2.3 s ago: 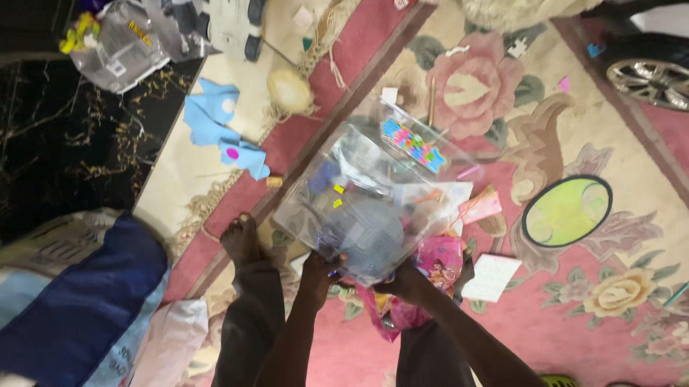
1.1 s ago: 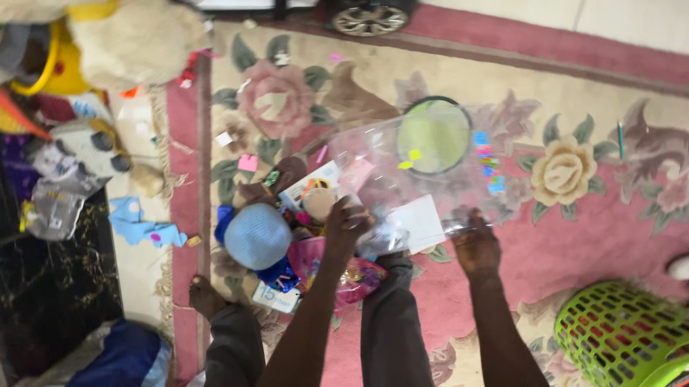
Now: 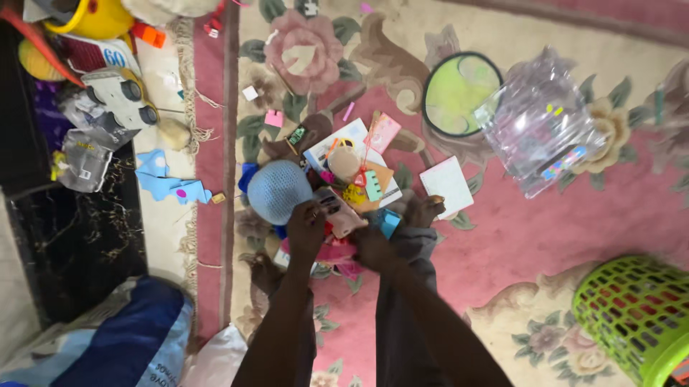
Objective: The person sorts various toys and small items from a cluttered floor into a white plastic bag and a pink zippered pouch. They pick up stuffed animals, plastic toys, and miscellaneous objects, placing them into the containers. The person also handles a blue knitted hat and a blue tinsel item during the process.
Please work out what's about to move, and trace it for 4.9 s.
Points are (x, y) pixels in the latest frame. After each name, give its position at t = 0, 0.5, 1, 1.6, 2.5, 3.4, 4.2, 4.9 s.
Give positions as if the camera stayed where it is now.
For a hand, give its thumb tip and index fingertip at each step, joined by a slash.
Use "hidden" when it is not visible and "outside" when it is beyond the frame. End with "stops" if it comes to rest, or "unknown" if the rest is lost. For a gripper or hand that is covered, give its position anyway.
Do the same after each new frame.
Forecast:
pink princess pouch: (332, 256) (314, 295) (330, 296) (304, 290) (313, 299) (323, 284) (293, 328) (288, 323)
beige book with dark picture: (340, 212) (306, 238) stops
left hand: (322, 213)/(315, 205) (256, 298)/(228, 286) (296, 332)/(293, 327) (257, 349)/(252, 348) (265, 352)/(260, 342) (342, 319)/(334, 307) (287, 326)/(278, 307) (234, 345)/(227, 332)
right hand: (355, 260)/(355, 240) (345, 322)/(331, 306) (320, 354)/(312, 308) (325, 295)/(328, 291) (322, 306)/(328, 295) (319, 340)/(313, 321) (308, 354)/(294, 339) outside/(279, 381)

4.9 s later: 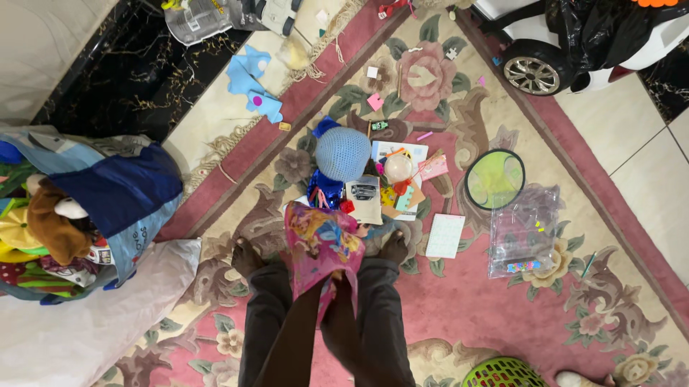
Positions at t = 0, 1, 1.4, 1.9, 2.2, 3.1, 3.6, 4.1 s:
pink princess pouch: (324, 249) (342, 256) (365, 259) (353, 244) (323, 242) (295, 200) (309, 197) (306, 198)
beige book with dark picture: (364, 200) (364, 200) (364, 200) (364, 200) (364, 200) (363, 188) (352, 211) (298, 201)
left hand: (296, 232)/(284, 221) (330, 275)/(311, 269) (330, 263)/(311, 237) (320, 266)/(319, 260) (304, 274)/(296, 261) (291, 215)/(274, 205) (310, 224)/(295, 210) (294, 233)/(284, 219)
right hand: (318, 292)/(324, 280) (328, 272)/(335, 245) (330, 302)/(346, 245) (337, 290)/(341, 259) (342, 240)/(347, 234) (371, 201)/(378, 192) (360, 235)/(373, 218) (306, 224)/(304, 210)

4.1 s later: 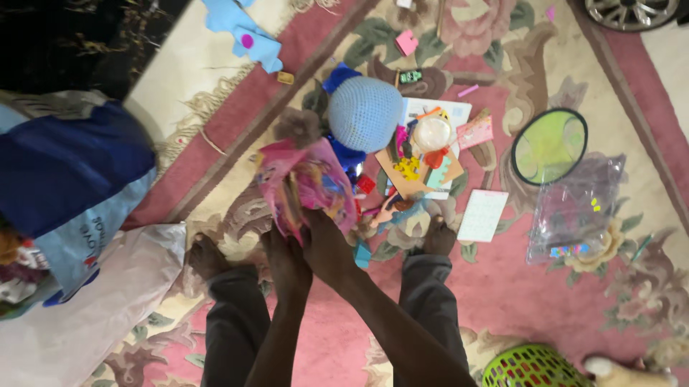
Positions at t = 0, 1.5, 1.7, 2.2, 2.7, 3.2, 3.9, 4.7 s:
pink princess pouch: (306, 189) (296, 197) (295, 195) (285, 203) (290, 201) (295, 196) (291, 199) (271, 198)
brown wooden board: (420, 171) (437, 197) (414, 200) (293, 214) (290, 207) (292, 196) (288, 198) (271, 203)
large white booklet: (435, 138) (435, 138) (435, 138) (435, 138) (435, 138) (435, 138) (427, 181) (300, 274)
left hand: (290, 237)/(276, 217) (284, 231)/(269, 220) (285, 231)/(266, 219) (276, 226)/(263, 213) (271, 227)/(263, 216) (271, 220)/(266, 208) (267, 221)/(265, 216) (260, 226)/(253, 221)
right hand: (306, 227)/(304, 208) (440, 213)/(439, 226) (408, 245)/(413, 240) (313, 242)/(313, 226) (320, 225)/(319, 214) (431, 178)/(442, 170) (429, 202)/(442, 190) (350, 303)/(340, 272)

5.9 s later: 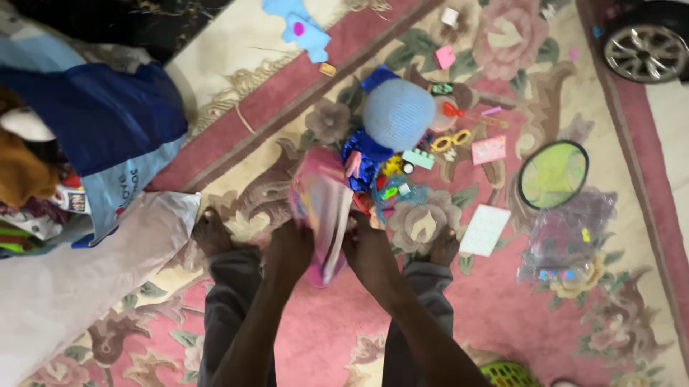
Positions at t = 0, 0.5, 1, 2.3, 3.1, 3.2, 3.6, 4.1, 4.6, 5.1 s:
pink princess pouch: (323, 215) (454, 249) (468, 242) (518, 224) (494, 223) (491, 220) (483, 220) (493, 203) (484, 198) (416, 237)
large white booklet: (337, 226) (511, 268) (521, 252) (575, 224) (553, 222) (551, 215) (537, 217) (549, 186) (551, 183) (460, 202)
small white notepad: (484, 230) (484, 230) (484, 230) (528, 231) (496, 232) (490, 222) (485, 225) (500, 216) hidden hidden
small pink card pack: (489, 149) (489, 149) (489, 149) (489, 149) (489, 149) (489, 149) (489, 149) (490, 149) (465, 184) (426, 237)
left hand: (304, 225)/(299, 234) (419, 257)/(410, 257) (437, 246)/(425, 249) (505, 224)/(490, 206) (465, 222)/(462, 210) (459, 223)/(456, 210) (448, 226)/(445, 211) (466, 217)/(465, 203) (470, 228)/(466, 224) (388, 271)/(389, 264)
right hand: (356, 234)/(357, 223) (484, 268)/(487, 265) (504, 264)/(503, 254) (537, 239)/(541, 239) (504, 250)/(511, 244) (513, 251)/(518, 242) (509, 179)/(512, 175) (490, 161)/(506, 154) (504, 229)/(504, 220) (463, 229)/(464, 220)

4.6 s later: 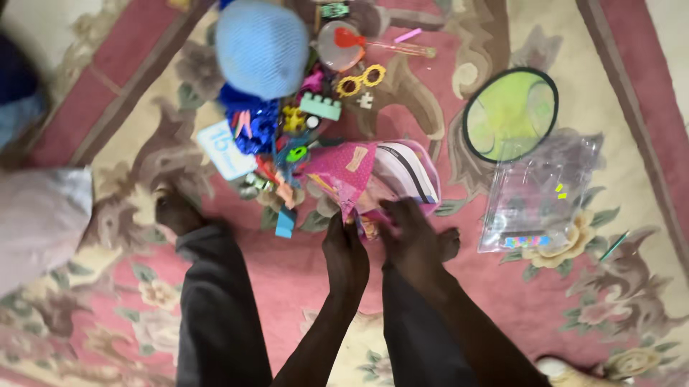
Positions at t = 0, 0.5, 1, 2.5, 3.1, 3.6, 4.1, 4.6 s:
pink princess pouch: (371, 181) (257, 247) (172, 244) (180, 251) (176, 261) (173, 248) (169, 253) (179, 247)
large white booklet: (407, 172) (266, 204) (167, 216) (186, 225) (175, 235) hidden hidden hidden
small pink card pack: (355, 159) (253, 253) (152, 242) hidden hidden hidden hidden hidden
left hand: (348, 223)/(351, 215) (239, 284)/(253, 271) (152, 278)/(155, 268) (164, 289)/(162, 285) (157, 288)/(163, 289) (150, 296)/(118, 284) (139, 252)/(133, 229) (134, 281)/(128, 261)
right hand: (384, 225)/(383, 214) (295, 241)/(290, 231) (239, 180)/(244, 177) (184, 269)/(173, 259) (215, 244)/(207, 229) (225, 262)/(212, 246) (210, 275)/(197, 245) (241, 261)/(234, 237)

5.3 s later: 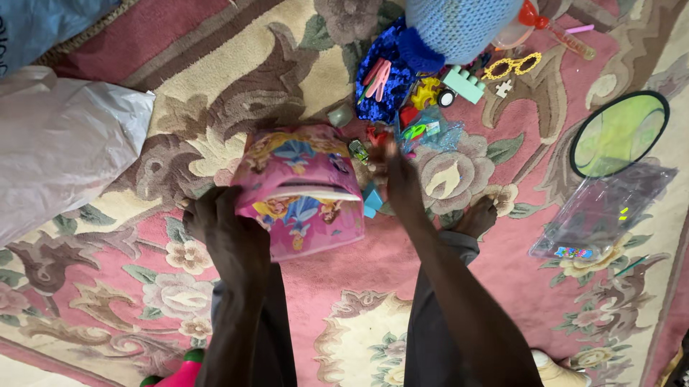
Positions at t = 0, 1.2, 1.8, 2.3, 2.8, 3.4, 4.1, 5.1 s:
pink princess pouch: (299, 191) (334, 201) (325, 187) (321, 168) (309, 172) (304, 170) (312, 160) (355, 99)
blue sequin pouch: (385, 75) (425, 159) (412, 352) (313, 210) (295, 192) (290, 185) (281, 179) (332, 131)
left hand: (239, 219)/(238, 189) (297, 213)/(300, 187) (290, 169)/(283, 147) (281, 166)/(280, 144) (266, 177)/(267, 151) (258, 179)/(237, 152) (274, 183)/(243, 156) (319, 161)/(304, 126)
right hand: (384, 154)/(373, 153) (431, 174)/(452, 163) (416, 333)/(441, 326) (319, 227)/(311, 216) (304, 195)/(296, 182) (315, 203)/(304, 180) (312, 209)/(301, 177) (372, 188)/(349, 170)

